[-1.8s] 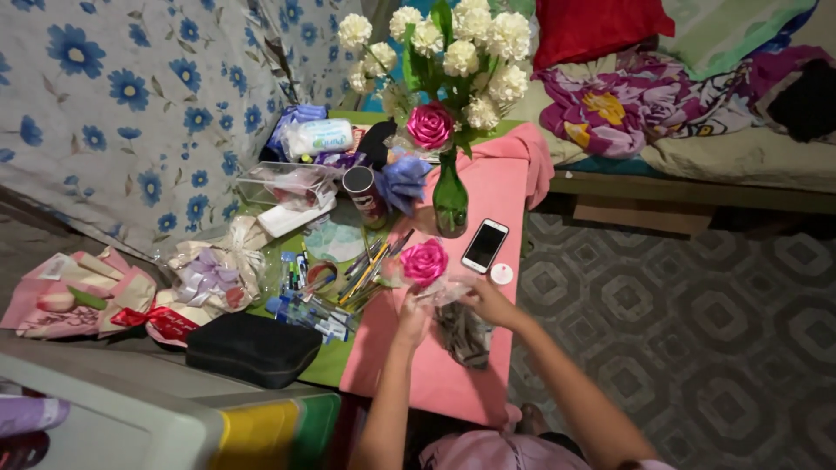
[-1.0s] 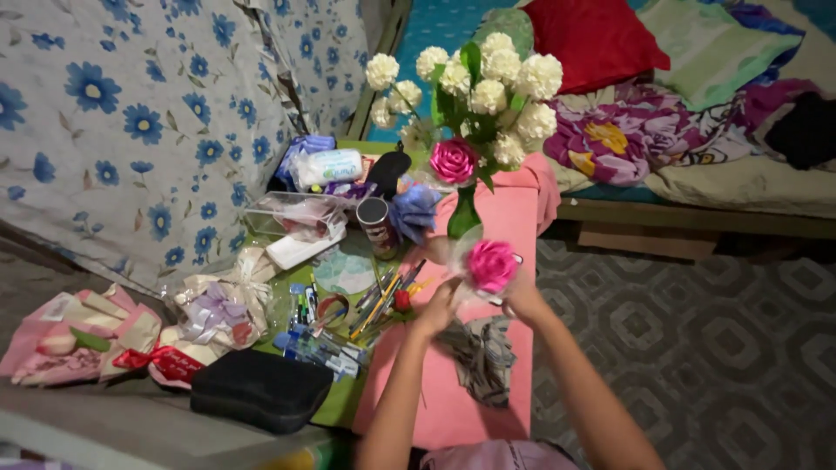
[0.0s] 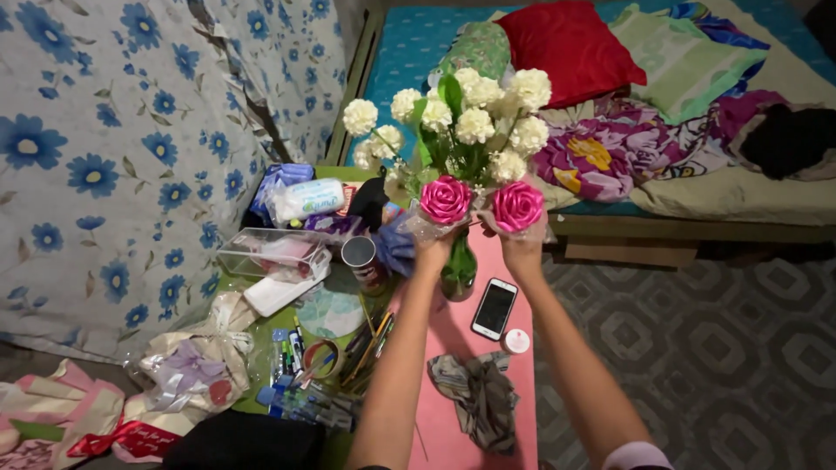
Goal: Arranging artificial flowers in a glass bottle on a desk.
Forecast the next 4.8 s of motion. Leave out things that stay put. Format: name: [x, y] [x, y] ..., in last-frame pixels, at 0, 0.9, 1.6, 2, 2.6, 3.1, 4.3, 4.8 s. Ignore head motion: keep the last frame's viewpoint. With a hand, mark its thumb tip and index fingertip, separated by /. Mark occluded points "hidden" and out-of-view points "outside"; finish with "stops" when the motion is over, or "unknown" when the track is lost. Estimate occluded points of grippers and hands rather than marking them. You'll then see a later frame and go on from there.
pink satin rose in clear wrap: [517, 206] [492, 205] [485, 231] [485, 219] [494, 207] [497, 209] [490, 204] [495, 202]
left hand: [463, 222]/[444, 203] [446, 236]/[440, 221] [451, 228]/[448, 210] [437, 218]/[443, 212] [461, 230]/[457, 218] [452, 237]/[449, 224] [453, 228]/[425, 222] [447, 230]/[437, 220]
right hand: [485, 216]/[496, 219] [476, 220]/[475, 218] [477, 242]/[478, 233] [486, 235]/[484, 226] [485, 227]/[489, 211] [477, 226]/[479, 217] [473, 223]/[477, 211] [479, 217]/[479, 209]

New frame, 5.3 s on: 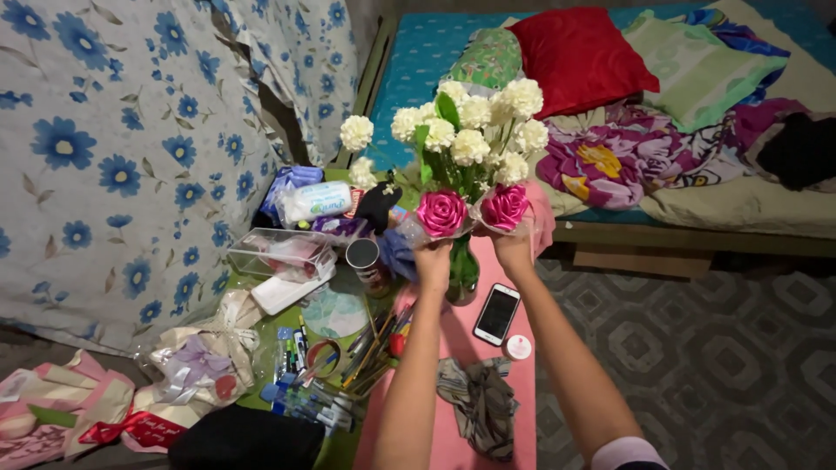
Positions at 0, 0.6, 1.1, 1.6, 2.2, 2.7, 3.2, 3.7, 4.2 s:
pink satin rose in clear wrap: [504, 206] [515, 210] [456, 282] stops
pink satin rose in clear wrap: [441, 213] [444, 214] [398, 288] stops
bunch of white artificial flowers: [457, 138] [466, 135] [398, 191] stops
red artificial rose: [397, 345] [397, 345] [386, 348] [378, 351] [438, 333] [478, 347] [463, 332] [468, 354] [464, 352]
grey striped cloth: [478, 402] [478, 402] [478, 402] [451, 408] [464, 348] [533, 320] [558, 325] [549, 314] [533, 311]
left hand: [449, 234]/[445, 230] [455, 230]/[452, 222] [424, 247]/[417, 234] [396, 367]/[387, 358] [431, 357]/[435, 351] [469, 368]/[470, 340] [463, 353]/[467, 346] [457, 364]/[472, 352] [451, 360]/[463, 355]
right hand: [483, 224]/[481, 219] [490, 220]/[486, 212] [494, 238]/[491, 232] [459, 436]/[442, 386] [480, 358]/[485, 330] [541, 321]/[553, 295] [563, 323]/[581, 299] [555, 316]/[562, 293] [537, 318]/[546, 292]

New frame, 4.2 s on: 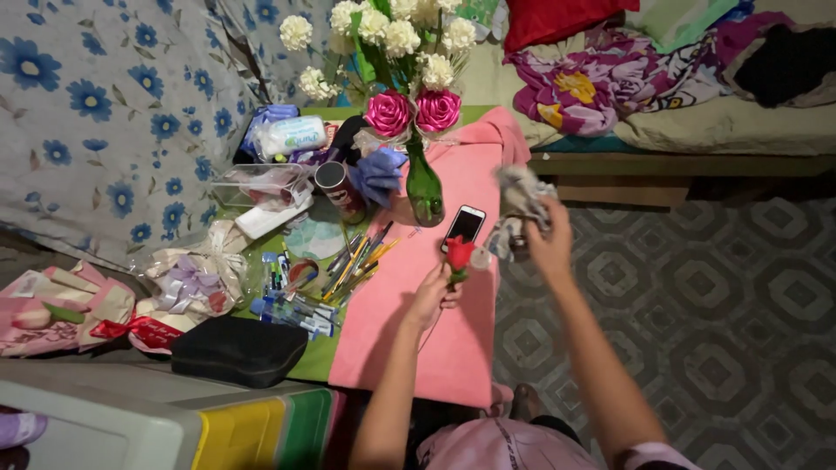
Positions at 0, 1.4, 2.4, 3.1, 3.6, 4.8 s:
red artificial rose: [458, 255] [461, 250] [431, 213] [441, 189] [544, 154] [474, 99]
grey striped cloth: [521, 206] [488, 222] [466, 309] stops
left hand: [448, 268]/[459, 265] [454, 265]/[452, 242] [437, 239]/[442, 242] [449, 217]/[453, 231] [439, 175]/[446, 149] [430, 166]/[439, 140]
right hand: [527, 224]/[536, 198] [494, 245]/[489, 213] [481, 201]/[466, 192] [452, 241]/[448, 242] [482, 170]/[478, 168] [466, 122]/[461, 111]

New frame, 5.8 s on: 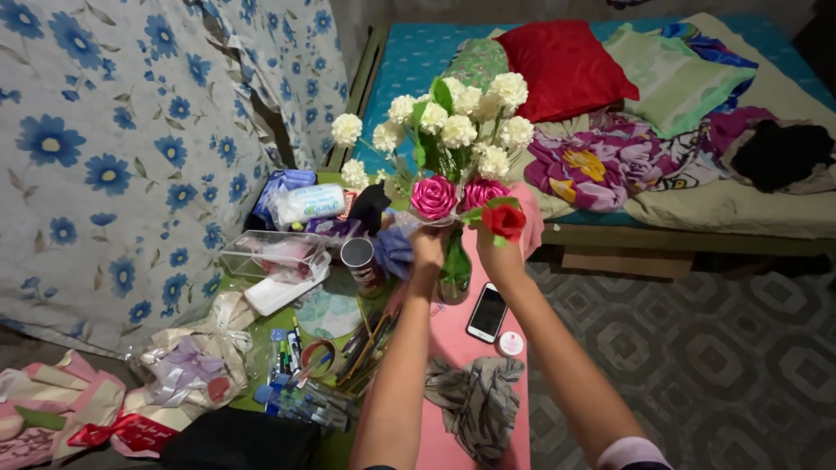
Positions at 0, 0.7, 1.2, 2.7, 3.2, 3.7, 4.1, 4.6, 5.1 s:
red artificial rose: [503, 221] [495, 218] [486, 219] [488, 159] [477, 210] [505, 217] [520, 210] [494, 232] [490, 197]
left hand: [451, 223]/[445, 211] [455, 223]/[450, 213] [456, 224]/[453, 213] [442, 224]/[439, 216] [445, 225]/[446, 219] [449, 233]/[452, 223] [445, 235]/[448, 235] [450, 234]/[452, 226] [448, 229]/[453, 225]
right hand: [480, 220]/[471, 217] [480, 213]/[477, 208] [464, 226]/[464, 217] [475, 202]/[466, 192] [472, 215]/[466, 207] [485, 216]/[475, 212] [488, 216]/[478, 214] [477, 227]/[480, 229] [480, 209]/[470, 193]

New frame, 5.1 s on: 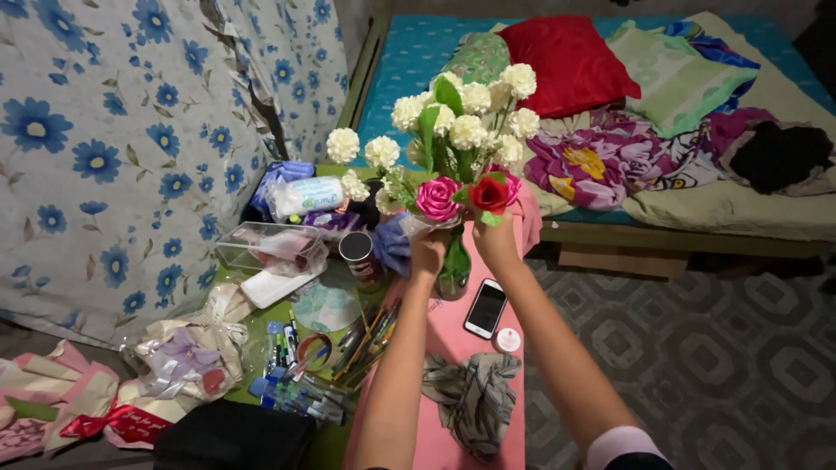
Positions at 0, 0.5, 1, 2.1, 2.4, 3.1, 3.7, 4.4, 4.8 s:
red artificial rose: [490, 196] [495, 207] [491, 204] [482, 202] [483, 199] [480, 205] [491, 180] [504, 171] [509, 168]
right hand: [480, 208]/[469, 192] [480, 211]/[473, 197] [480, 209]/[472, 204] [466, 229]/[459, 199] [464, 217]/[459, 197] [463, 219]/[456, 206] [471, 214]/[466, 206] [478, 210]/[469, 204] [486, 197]/[479, 191]

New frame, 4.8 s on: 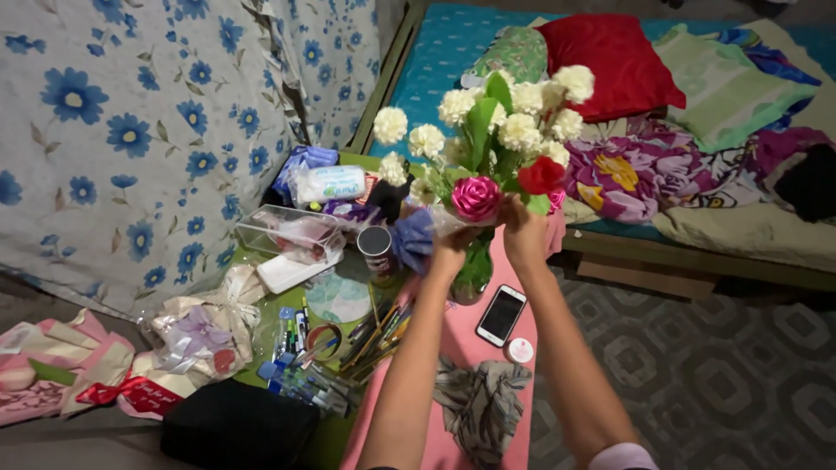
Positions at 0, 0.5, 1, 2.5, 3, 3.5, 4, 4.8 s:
pink satin rose in clear wrap: [475, 198] [468, 200] [477, 209] [460, 200] [448, 190] [448, 189] [441, 243] [416, 281]
bunch of white artificial flowers: [496, 125] [483, 126] [484, 134] [478, 134] [478, 124] [490, 127] [487, 131] [474, 134]
red artificial rose: [541, 176] [524, 175] [530, 164] [549, 212] [539, 208] [543, 213] [557, 190] [574, 253]
left hand: [472, 229]/[474, 219] [486, 238]/[482, 225] [483, 238]/[478, 230] [462, 227]/[468, 216] [466, 226]/[464, 225] [471, 225]/[467, 218] [459, 223]/[457, 217] [439, 227]/[445, 221]
right hand: [514, 205]/[507, 198] [506, 210]/[499, 195] [505, 204]/[505, 199] [507, 221]/[501, 213] [511, 221]/[502, 210] [519, 217]/[512, 208] [514, 210]/[508, 206] [511, 259]/[507, 260]

